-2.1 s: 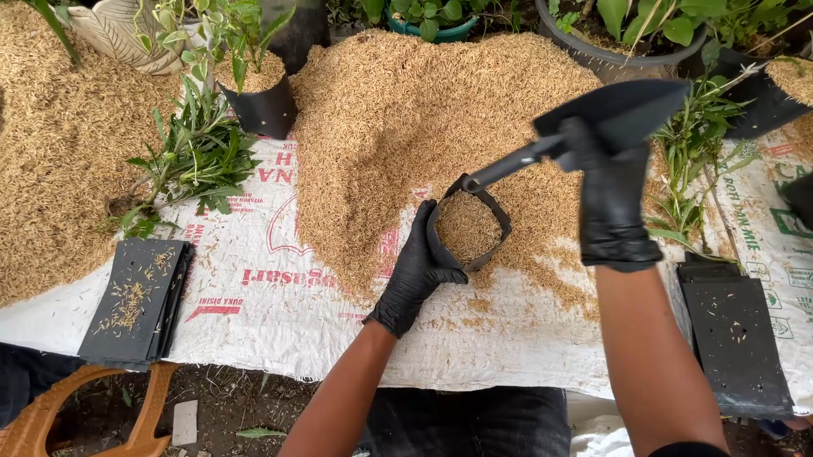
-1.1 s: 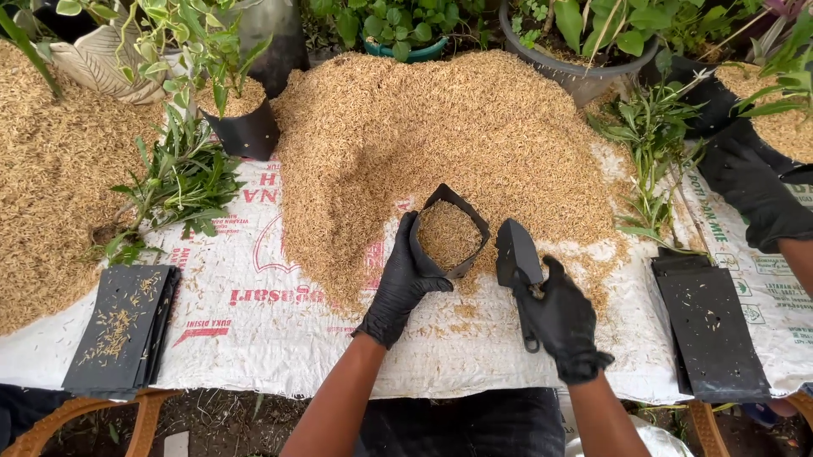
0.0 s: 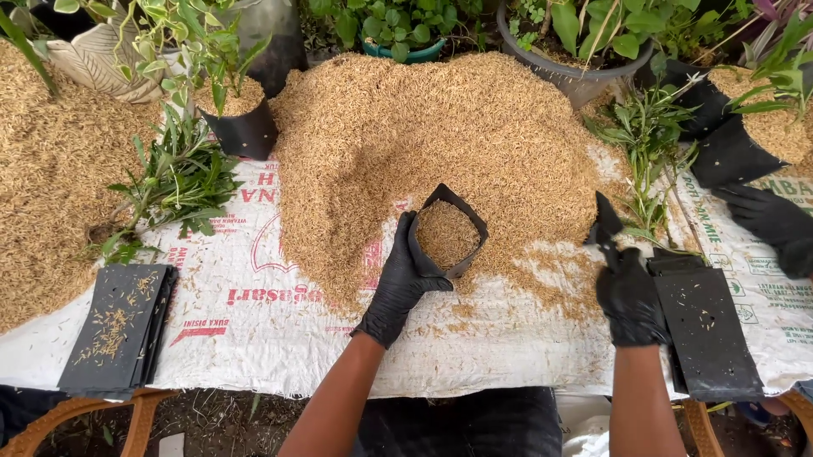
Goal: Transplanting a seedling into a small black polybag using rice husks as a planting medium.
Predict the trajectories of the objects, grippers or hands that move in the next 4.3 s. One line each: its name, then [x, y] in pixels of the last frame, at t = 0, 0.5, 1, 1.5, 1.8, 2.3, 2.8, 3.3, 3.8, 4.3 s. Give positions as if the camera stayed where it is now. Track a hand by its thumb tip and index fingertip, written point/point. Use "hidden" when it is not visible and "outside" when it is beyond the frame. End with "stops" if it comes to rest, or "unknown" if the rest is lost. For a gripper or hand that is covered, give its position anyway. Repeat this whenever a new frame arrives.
black hand trowel: [610, 236] [565, 231] [490, 192] [598, 252] [669, 307] [572, 289] [580, 282] [549, 229] [508, 221] [497, 229]
right hand: [608, 272]/[619, 262] [576, 278]/[590, 256] [520, 221]/[494, 193] [628, 295]/[642, 267] [725, 340]/[728, 332] [630, 298]/[621, 296] [637, 305]/[623, 297] [623, 235]/[595, 233] [549, 221]/[551, 211] [533, 232]/[535, 227]

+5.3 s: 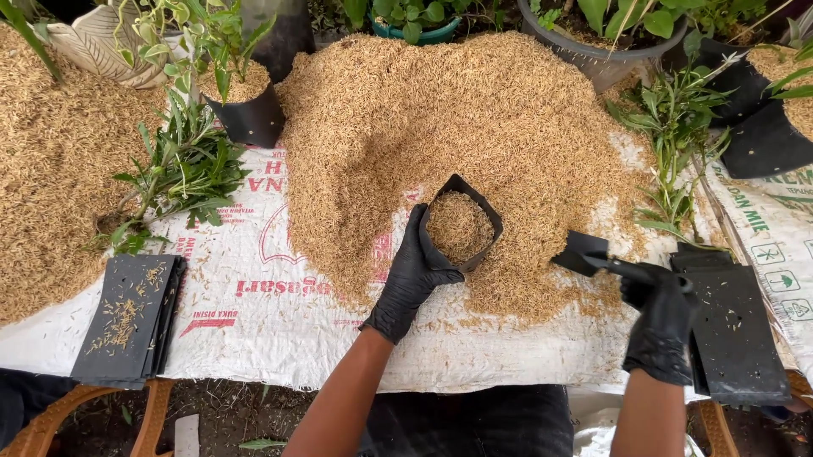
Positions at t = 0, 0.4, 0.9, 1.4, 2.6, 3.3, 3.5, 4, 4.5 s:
black hand trowel: [593, 258] [600, 259] [570, 224] [537, 214] [597, 227] [586, 254] [608, 254] [532, 220] [521, 212]
right hand: [665, 271]/[654, 271] [654, 271]/[637, 266] [636, 235]/[614, 228] [589, 222]/[587, 205] [680, 258]/[671, 235] [645, 269]/[629, 263] [669, 275]/[657, 265] [607, 230]/[598, 216] [575, 226]/[575, 212]

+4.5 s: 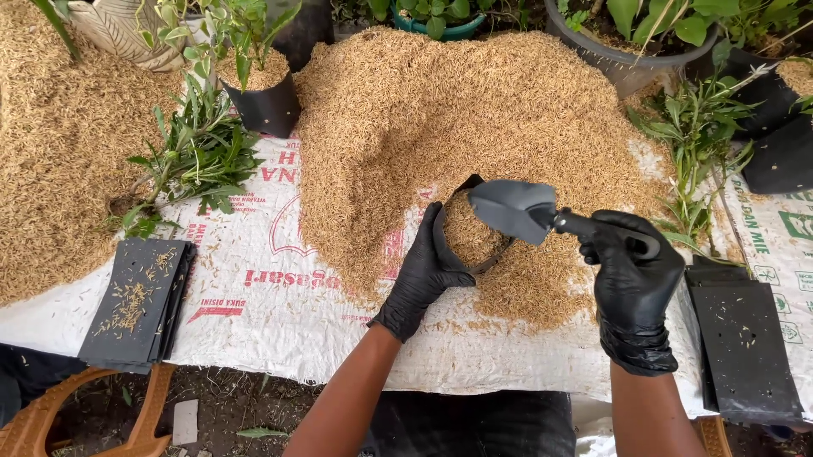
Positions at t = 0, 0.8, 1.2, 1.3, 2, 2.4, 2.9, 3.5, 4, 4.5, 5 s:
black hand trowel: [542, 216] [615, 128] [565, 164] [546, 174] [493, 196] [504, 189] [484, 178] [521, 167] [534, 190] [554, 197] [494, 223]
left hand: [479, 287]/[439, 203] [454, 214]/[429, 219] [450, 219]/[437, 218] [450, 221]/[438, 217] [439, 208]/[440, 204] [449, 202]/[438, 206] [448, 196]/[449, 196] [474, 182]/[473, 180] [476, 186]/[479, 184] [457, 191]/[450, 148] [465, 278]/[430, 187]
right hand: [598, 233]/[599, 219] [602, 175]/[595, 153] [514, 179]/[529, 151] [509, 180]/[519, 154] [470, 188]/[467, 182] [476, 182]/[476, 176] [460, 165]/[459, 167] [497, 156]/[502, 161] [507, 183]/[506, 175] [519, 187]/[527, 178] [481, 215]/[474, 210]

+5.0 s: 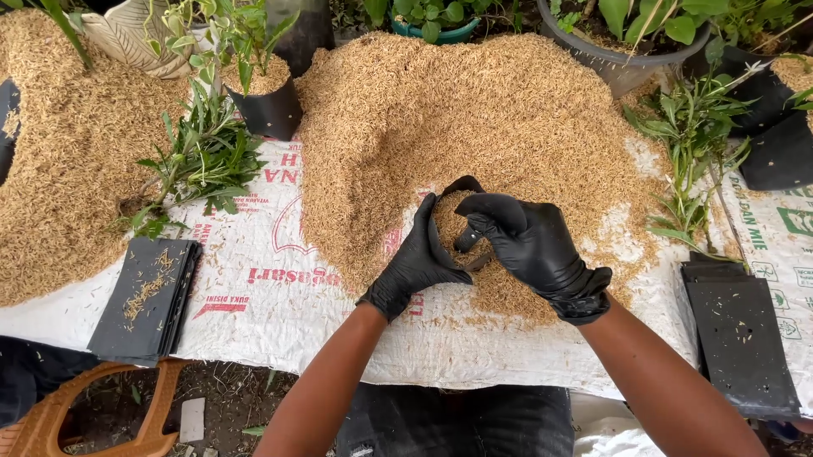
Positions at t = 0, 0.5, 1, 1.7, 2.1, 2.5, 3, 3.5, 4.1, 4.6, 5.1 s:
black hand trowel: [483, 221] [458, 214] [457, 186] [486, 164] [491, 171] [497, 155] [510, 150] [522, 172] [501, 175] [661, 164] [578, 271]
right hand: [470, 213]/[463, 209] [452, 211]/[445, 199] [445, 179]/[442, 174] [460, 157]/[462, 160] [470, 167]/[467, 163] [473, 151]/[478, 157] [494, 153]/[492, 157] [499, 173]/[499, 168] [488, 172]/[479, 170] [654, 164]/[663, 156] [561, 265]/[575, 255]

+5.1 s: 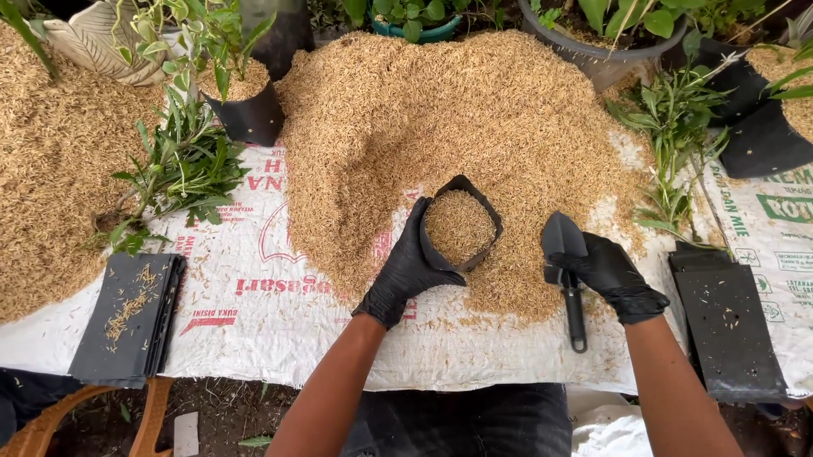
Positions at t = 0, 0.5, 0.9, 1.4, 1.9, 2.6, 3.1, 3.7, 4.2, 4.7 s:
black hand trowel: [567, 267] [589, 279] stops
seedling with white flower: [678, 123] [678, 123] [678, 123] [678, 123] [678, 123] [678, 123] [696, 117] [725, 82] [759, 78] outside
left hand: [455, 284]/[420, 195] [460, 288]/[430, 198] [458, 285]/[429, 196] [465, 276]/[426, 192] [474, 279]/[433, 186] [474, 279]/[434, 195] [480, 276]/[441, 190] [478, 276]/[441, 192] [476, 273]/[443, 192] [478, 268]/[448, 195]
right hand: [549, 261]/[563, 250] [471, 232]/[446, 236] [466, 226]/[454, 227] [455, 226]/[452, 224] [445, 227]/[451, 222] [586, 132]/[585, 112] [683, 157]/[689, 169] [720, 164]/[711, 169] [737, 143]/[724, 143] [732, 134]/[709, 130]

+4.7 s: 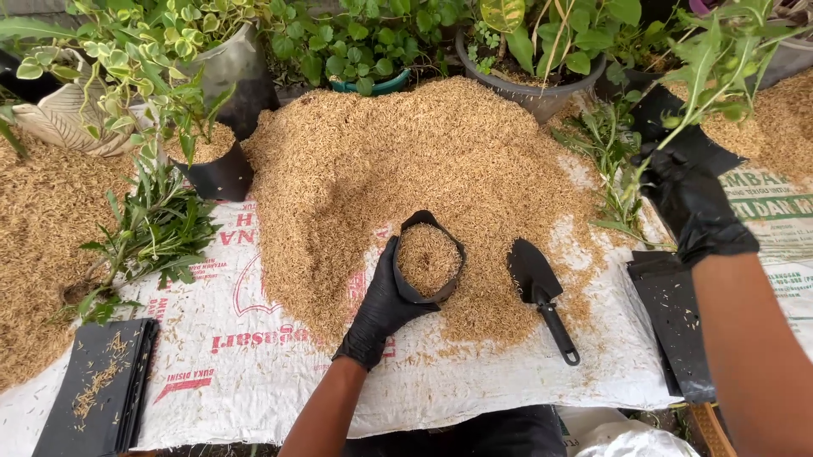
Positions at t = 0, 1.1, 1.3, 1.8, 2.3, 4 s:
small open black polybag: [428, 258] [433, 279] stops
seedling with white flower: [711, 79] [428, 155] [442, 156] [435, 167] [438, 182] [440, 186]
left hand: [448, 300]/[413, 233] [433, 230]/[423, 219] [435, 234]/[429, 223] [436, 229]/[426, 218] [438, 239]/[427, 225] [430, 242]/[425, 224]
right hand: [659, 155]/[640, 152] [432, 242]/[426, 232] [436, 257]/[434, 240] [434, 247]/[437, 231] [433, 252]/[429, 230] [448, 224]/[439, 221]

